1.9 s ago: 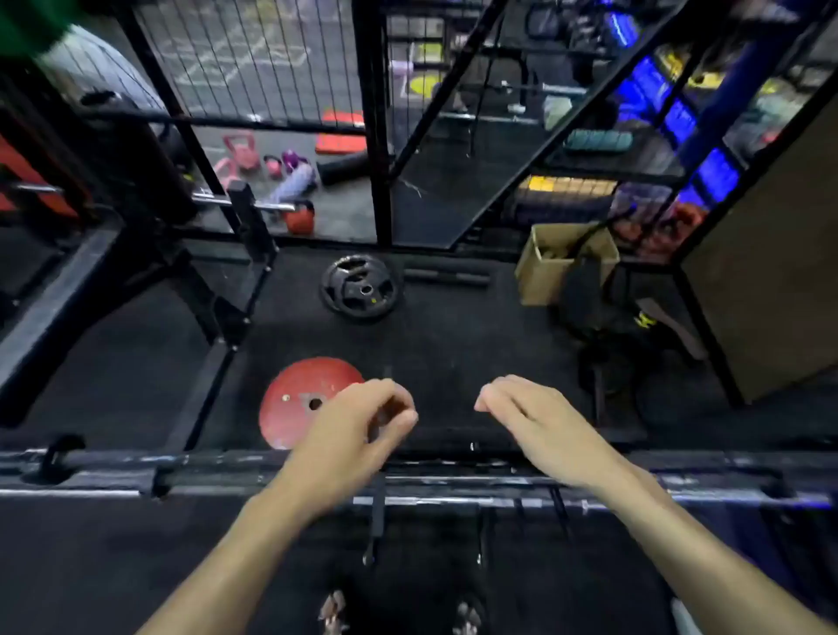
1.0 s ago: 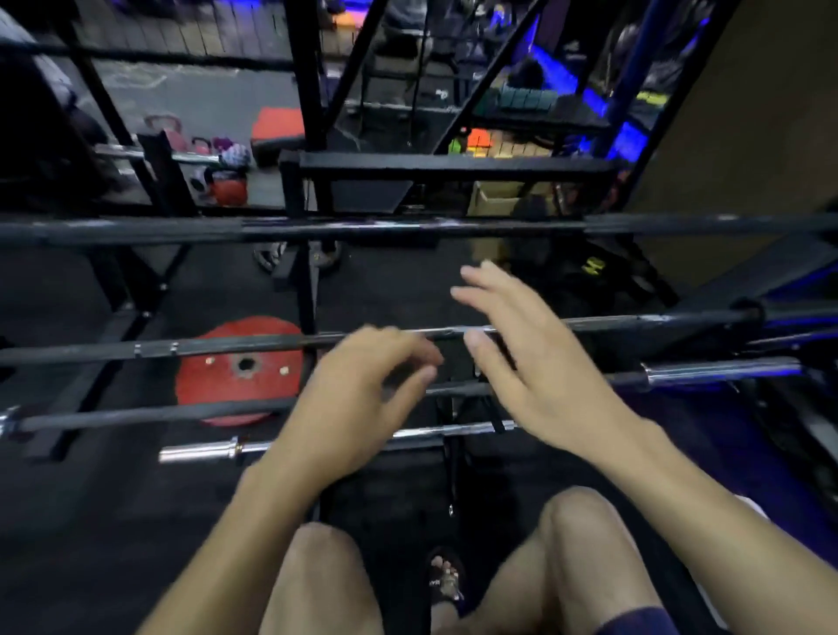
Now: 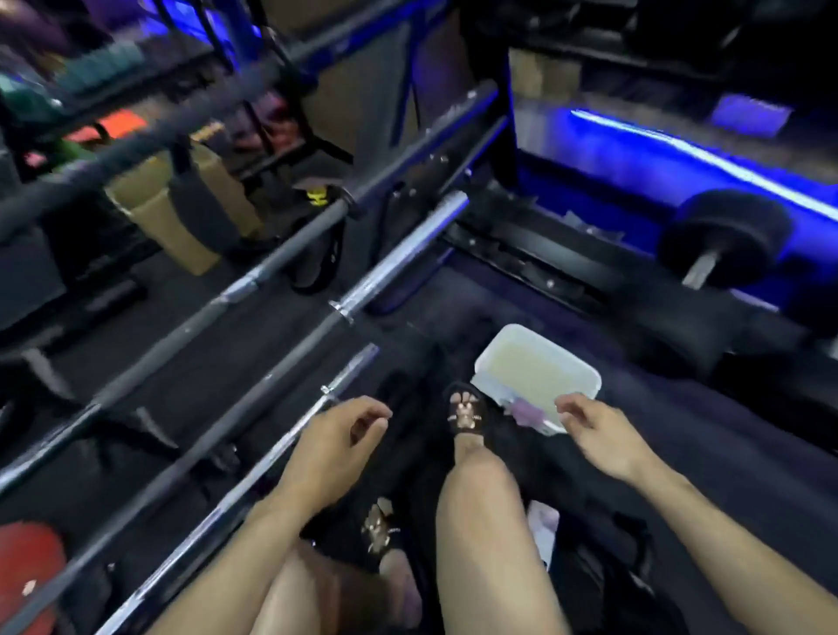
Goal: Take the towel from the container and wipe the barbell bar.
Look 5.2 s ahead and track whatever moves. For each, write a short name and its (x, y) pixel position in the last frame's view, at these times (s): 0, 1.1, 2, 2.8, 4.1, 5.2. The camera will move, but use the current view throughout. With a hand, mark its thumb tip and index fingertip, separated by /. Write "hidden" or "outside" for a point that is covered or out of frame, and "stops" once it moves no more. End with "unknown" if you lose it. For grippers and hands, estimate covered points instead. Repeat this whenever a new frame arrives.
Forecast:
small purple cloth towel: (525, 412) (528, 331) (467, 176) (408, 71) outside outside
left hand: (383, 424)/(392, 424) (421, 332)/(427, 332) (425, 198)/(420, 196) (395, 73)/(396, 82) outside/(362, 13) (392, 12)/outside
right hand: (566, 418)/(555, 408) (531, 338)/(534, 336) (463, 118)/(434, 105) (414, 22)/(409, 40) outside outside

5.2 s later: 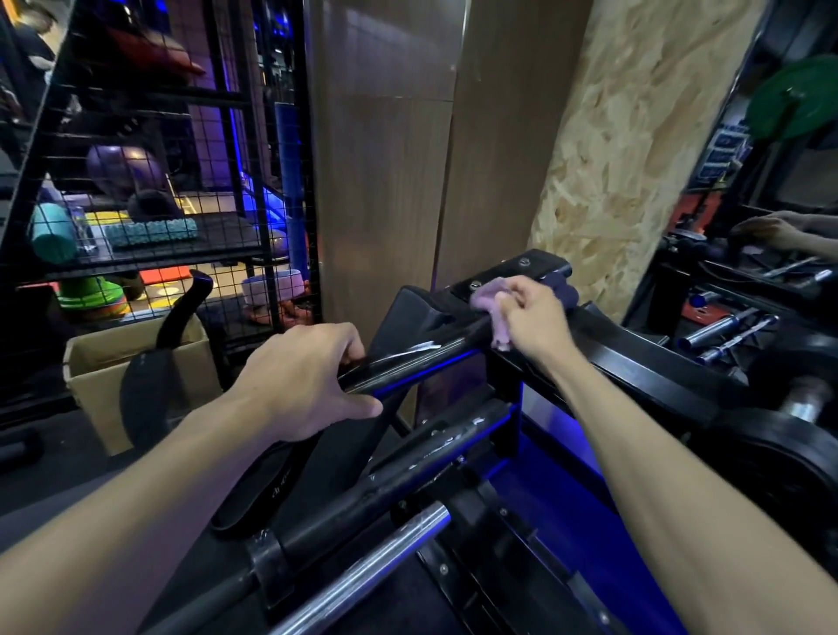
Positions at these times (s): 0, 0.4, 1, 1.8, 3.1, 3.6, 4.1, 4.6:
small purple cloth towel: (495, 306) (507, 308) (479, 312) (450, 328) (448, 316) (457, 314) (476, 312) (487, 307)
left hand: (387, 401)/(359, 361) (387, 410)/(361, 359) (386, 415)/(362, 359) (386, 387)/(366, 359) (383, 397)/(383, 339) (384, 387)/(383, 340) (380, 381)/(378, 338) (392, 388)/(397, 355)
right hand: (501, 299)/(487, 294) (515, 293)/(507, 289) (478, 335)/(476, 324) (456, 324)/(433, 338) (465, 305)/(427, 312) (476, 305)/(440, 314) (468, 322)/(452, 338) (489, 295)/(475, 324)

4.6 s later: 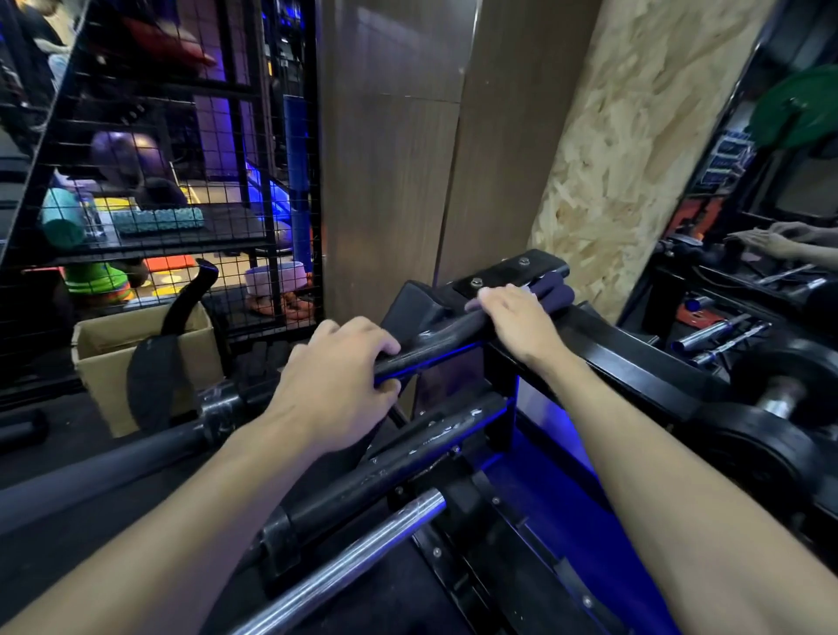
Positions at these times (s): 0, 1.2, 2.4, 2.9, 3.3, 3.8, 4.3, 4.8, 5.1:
small purple cloth towel: (487, 302) (513, 294) (415, 346) (412, 348) (384, 356) (426, 346) (424, 350) (482, 317) (411, 349)
left hand: (398, 372)/(403, 343) (381, 368)/(383, 325) (383, 377)/(387, 327) (386, 387)/(389, 339) (379, 369)/(362, 341) (386, 383)/(372, 341) (385, 381)/(380, 312) (393, 378)/(379, 324) (387, 365)/(365, 348)
right hand: (490, 291)/(476, 317) (502, 273)/(494, 282) (421, 344)/(420, 367) (421, 339)/(413, 356) (384, 356)/(369, 354) (430, 351)/(422, 353) (431, 347)/(418, 347) (488, 311)/(477, 331) (417, 356)/(409, 342)

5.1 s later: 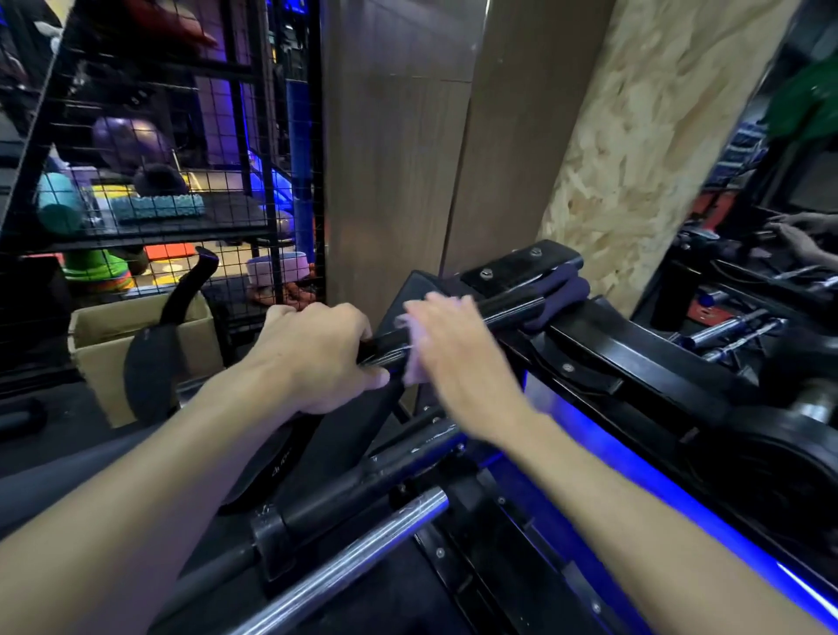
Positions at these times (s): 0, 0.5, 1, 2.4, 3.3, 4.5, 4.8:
small purple cloth towel: (418, 343) (397, 353) (438, 327) (327, 365) (264, 382) (287, 380) (354, 351)
left hand: (392, 360)/(368, 341) (399, 368)/(375, 340) (379, 386)/(349, 317) (258, 436)/(220, 349) (241, 448)/(203, 328) (225, 453)/(218, 339) (224, 458)/(219, 348)
right hand: (425, 351)/(415, 335) (413, 351)/(394, 325) (449, 333)/(430, 335) (340, 365)/(335, 354) (267, 399)/(252, 366) (291, 380)/(287, 407) (363, 346)/(344, 372)

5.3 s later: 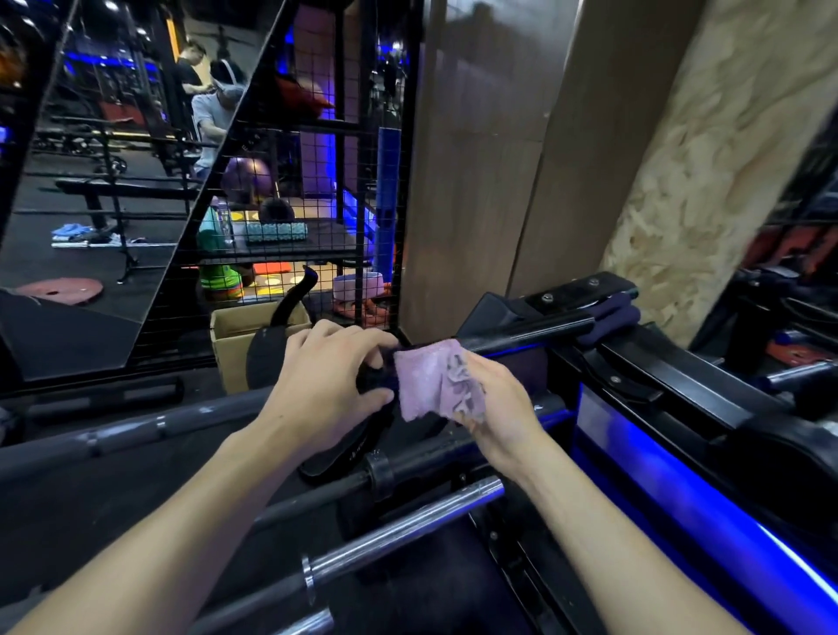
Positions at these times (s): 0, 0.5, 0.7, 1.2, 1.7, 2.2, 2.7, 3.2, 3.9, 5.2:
small purple cloth towel: (439, 381) (490, 397) (458, 376) (475, 481) outside (551, 579) (508, 452) (488, 434) (436, 345) (437, 347)
left hand: (395, 387)/(400, 335) (468, 398)/(462, 391) (471, 371)/(452, 380) (438, 470)/(404, 489) (435, 478)/(419, 545) (469, 418)/(470, 416) (487, 421)/(453, 392) (480, 401)/(490, 403) (391, 395)/(364, 324) (381, 406)/(377, 331)
right hand: (453, 355)/(430, 375) (499, 376)/(456, 363) (468, 360)/(433, 346) (509, 428)/(467, 436) (543, 629)/(476, 542) (552, 487)/(521, 481) (520, 418)/(522, 366) (491, 425)/(491, 421) (399, 368)/(378, 341) (403, 360)/(391, 347)

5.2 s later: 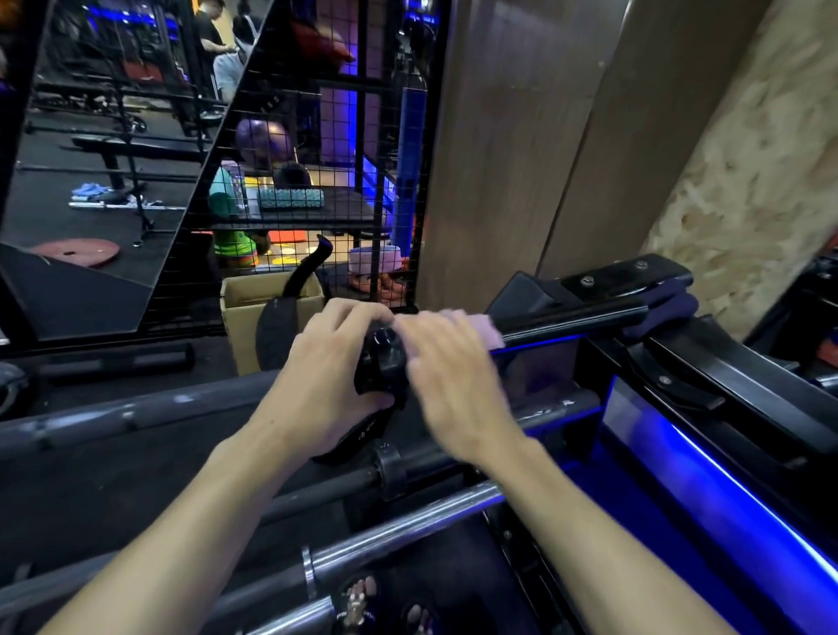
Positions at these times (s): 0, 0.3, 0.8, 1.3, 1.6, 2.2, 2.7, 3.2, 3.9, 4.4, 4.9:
small purple cloth towel: (465, 335) (504, 325) (475, 320) (377, 327) (413, 360) (381, 337) (392, 346) (396, 350) (373, 330) (374, 320) (371, 320)
left hand: (393, 404)/(392, 313) (381, 398)/(363, 307) (381, 384)/(354, 363) (366, 370)/(361, 359) (373, 368)/(357, 359) (374, 374)/(374, 348) (374, 376)/(359, 364) (379, 375)/(360, 367) (377, 376)/(364, 364) (374, 377)/(374, 351) (375, 376)/(352, 367)
right hand: (422, 350)/(408, 332) (491, 328)/(469, 330) (480, 315)/(442, 319) (387, 316)/(362, 318) (412, 384)/(403, 335) (384, 333)/(363, 312) (386, 357)/(366, 327) (385, 372)/(375, 326) (370, 321)/(352, 321) (372, 305)/(362, 317) (373, 309)/(360, 321)

